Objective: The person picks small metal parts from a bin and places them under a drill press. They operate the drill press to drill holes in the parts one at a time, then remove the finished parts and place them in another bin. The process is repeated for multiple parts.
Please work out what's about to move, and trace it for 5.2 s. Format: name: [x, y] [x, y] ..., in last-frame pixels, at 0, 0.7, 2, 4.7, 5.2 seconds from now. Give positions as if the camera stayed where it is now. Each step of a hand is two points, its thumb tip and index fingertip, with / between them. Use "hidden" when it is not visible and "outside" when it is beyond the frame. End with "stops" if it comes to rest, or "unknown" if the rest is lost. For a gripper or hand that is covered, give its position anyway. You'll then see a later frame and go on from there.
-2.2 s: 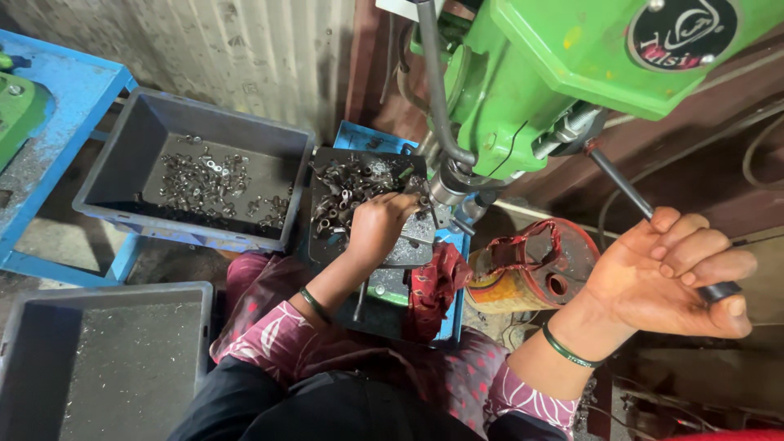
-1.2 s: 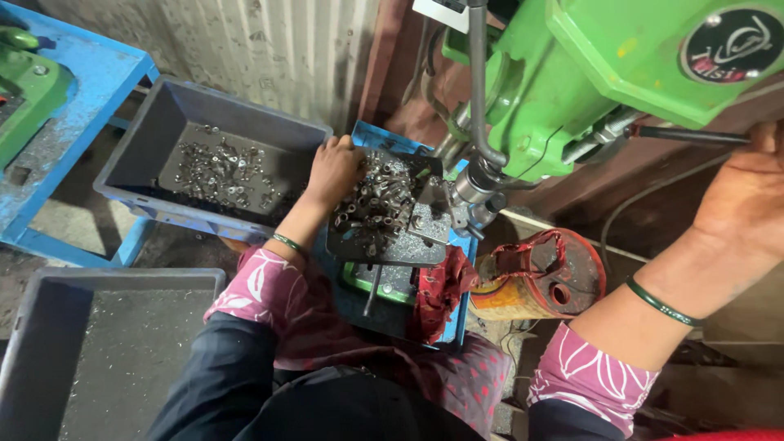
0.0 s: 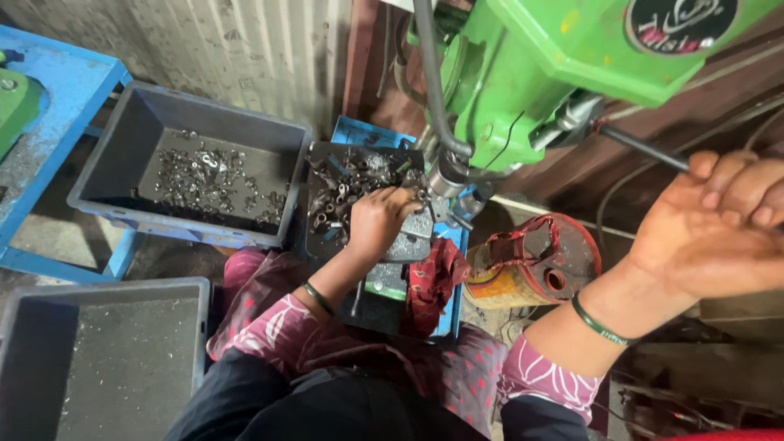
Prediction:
drill press feed lever: [680, 163] [651, 210] [694, 103] [685, 80] [679, 81]
right hand: outside/[729, 233] [752, 302]/[691, 268] outside/[778, 137] [765, 81]/[775, 72] outside/[763, 98]

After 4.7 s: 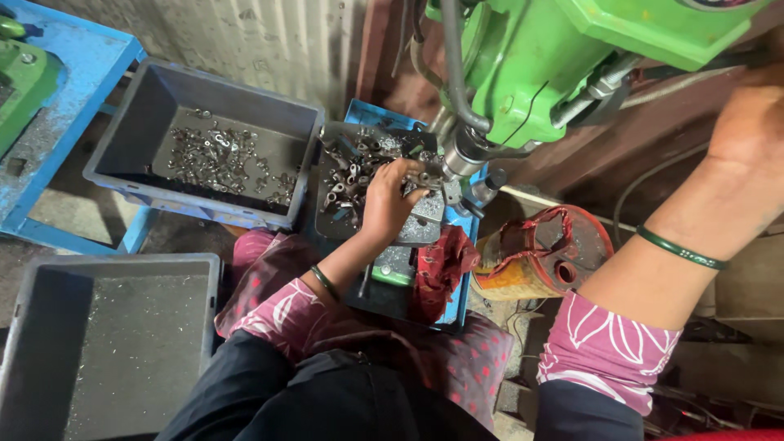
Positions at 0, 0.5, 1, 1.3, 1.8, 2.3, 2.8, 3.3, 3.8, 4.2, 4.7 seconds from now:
drill press feed lever: [717, 64] [711, 63] [676, 195] [669, 196] [699, 151] [736, 53] [720, 58] [718, 91] [675, 191] [670, 190] [716, 117]
left hand: [425, 193]/[417, 169] [430, 191]/[422, 175] [432, 218]/[422, 167] [425, 218]/[420, 168] [387, 181]/[375, 157] [408, 187]/[406, 181] [426, 196]/[421, 185] [427, 186]/[426, 173] stops
right hand: outside outside outside/[715, 247] [763, 293]/[698, 253] outside/[758, 196] outside outside outside outside/[710, 248] outside/[703, 248] outside/[783, 169]

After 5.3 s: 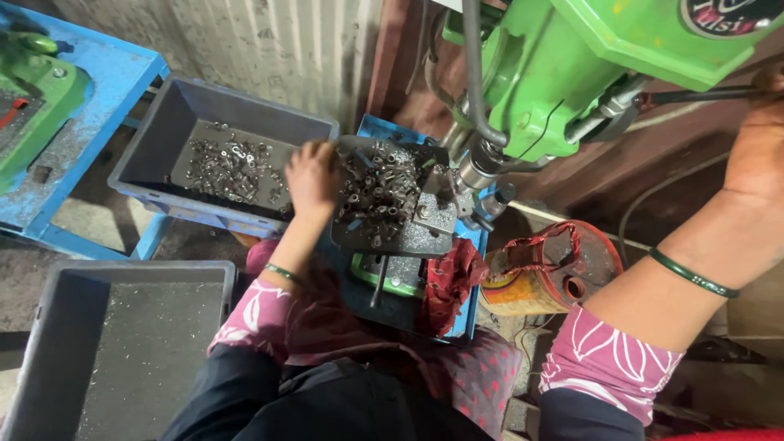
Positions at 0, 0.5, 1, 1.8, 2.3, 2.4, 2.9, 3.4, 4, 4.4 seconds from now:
drill press feed lever: [723, 94] [724, 96] [723, 94] [723, 94] [725, 93] [727, 92] [688, 200] [690, 202] [735, 88] [734, 89]
small metal link: hidden hidden [427, 190] [436, 188] [440, 192] stops
left hand: [334, 161]/[330, 139] [335, 167]/[335, 153] [432, 204]/[433, 181] [436, 193]/[427, 184] [438, 197]/[428, 192] [438, 197]/[428, 192] [440, 195]/[428, 190] [440, 196]/[430, 191] [434, 189]/[423, 193] [443, 205]/[437, 191]
right hand: outside outside outside outside outside outside outside/[720, 258] outside/[724, 257] outside outside

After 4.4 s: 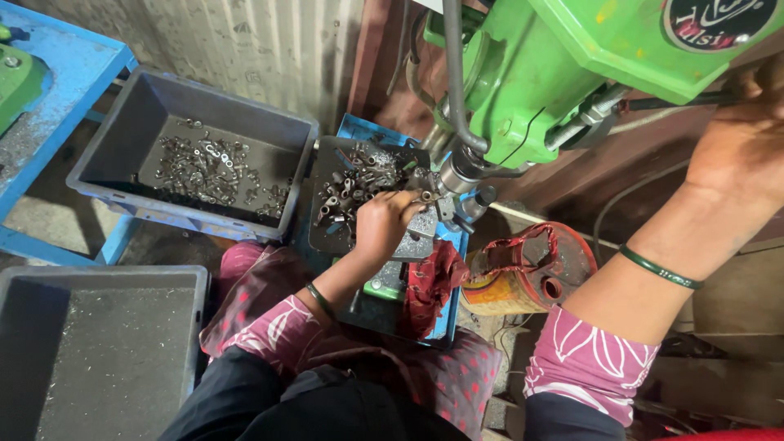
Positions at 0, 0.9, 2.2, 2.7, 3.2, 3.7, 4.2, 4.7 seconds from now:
drill press feed lever: [704, 99] [658, 213] [701, 146] [652, 216] [658, 211] [713, 94] [703, 96] [690, 154]
left hand: [424, 208]/[418, 194] [389, 188]/[375, 158] [420, 234]/[420, 197] [408, 217]/[401, 181] [386, 193]/[375, 165] [405, 193]/[407, 207] [421, 198]/[417, 187] [423, 202]/[419, 190]
right hand: outside [753, 305]/[683, 268] outside/[750, 215] [760, 309]/[679, 269] [770, 296]/[690, 262] outside outside outside/[747, 209]

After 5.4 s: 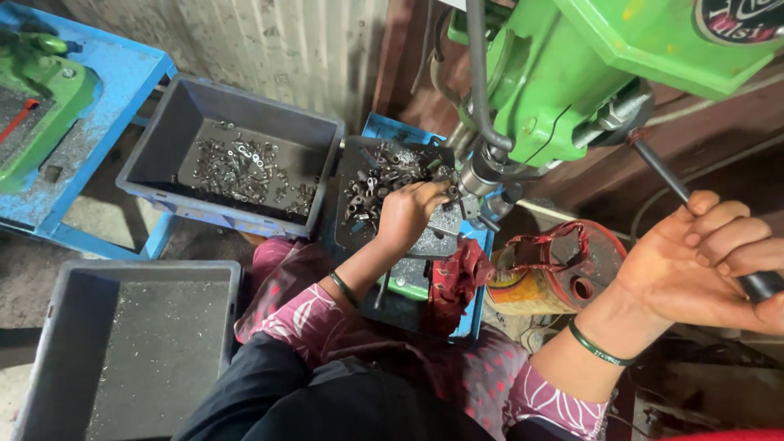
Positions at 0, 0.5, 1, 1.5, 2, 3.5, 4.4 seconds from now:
drill press feed lever: [695, 208] [728, 97] [725, 99] [726, 101] [735, 102] [716, 197] [696, 213]
small metal link: hidden hidden hidden [366, 200] [441, 195] [447, 193] [447, 190]
left hand: [446, 199]/[445, 186] [377, 175]/[376, 153] [373, 209]/[366, 192] [377, 210]/[371, 193] [450, 206]/[437, 189] [442, 197]/[442, 190] [441, 186]/[433, 195]
right hand: outside/[719, 273] outside outside/[781, 128] outside outside outside/[760, 250] outside/[723, 274]

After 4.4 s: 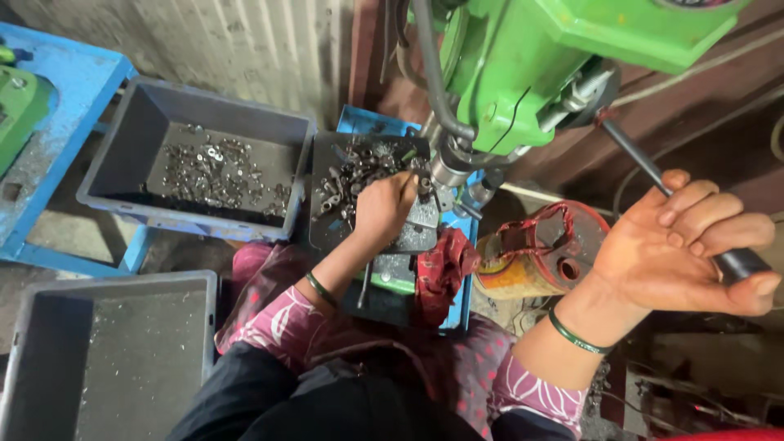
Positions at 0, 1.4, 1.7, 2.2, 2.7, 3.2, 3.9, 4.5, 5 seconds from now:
drill press feed lever: [670, 192] [695, 149] [671, 195] [669, 193] [668, 192] [730, 56] [694, 173] [717, 85] [715, 83]
left hand: [415, 179]/[409, 189] [419, 193]/[418, 179] [414, 191]/[412, 176] [400, 191]/[396, 177] [396, 190]/[390, 179] [407, 194]/[407, 178] [409, 196]/[408, 177] [310, 178]/[295, 160] [379, 164]/[377, 151]
right hand: outside/[700, 253] outside/[743, 203] outside/[699, 253] [782, 290]/[698, 250] [781, 286]/[697, 249] outside outside/[743, 219] outside outside

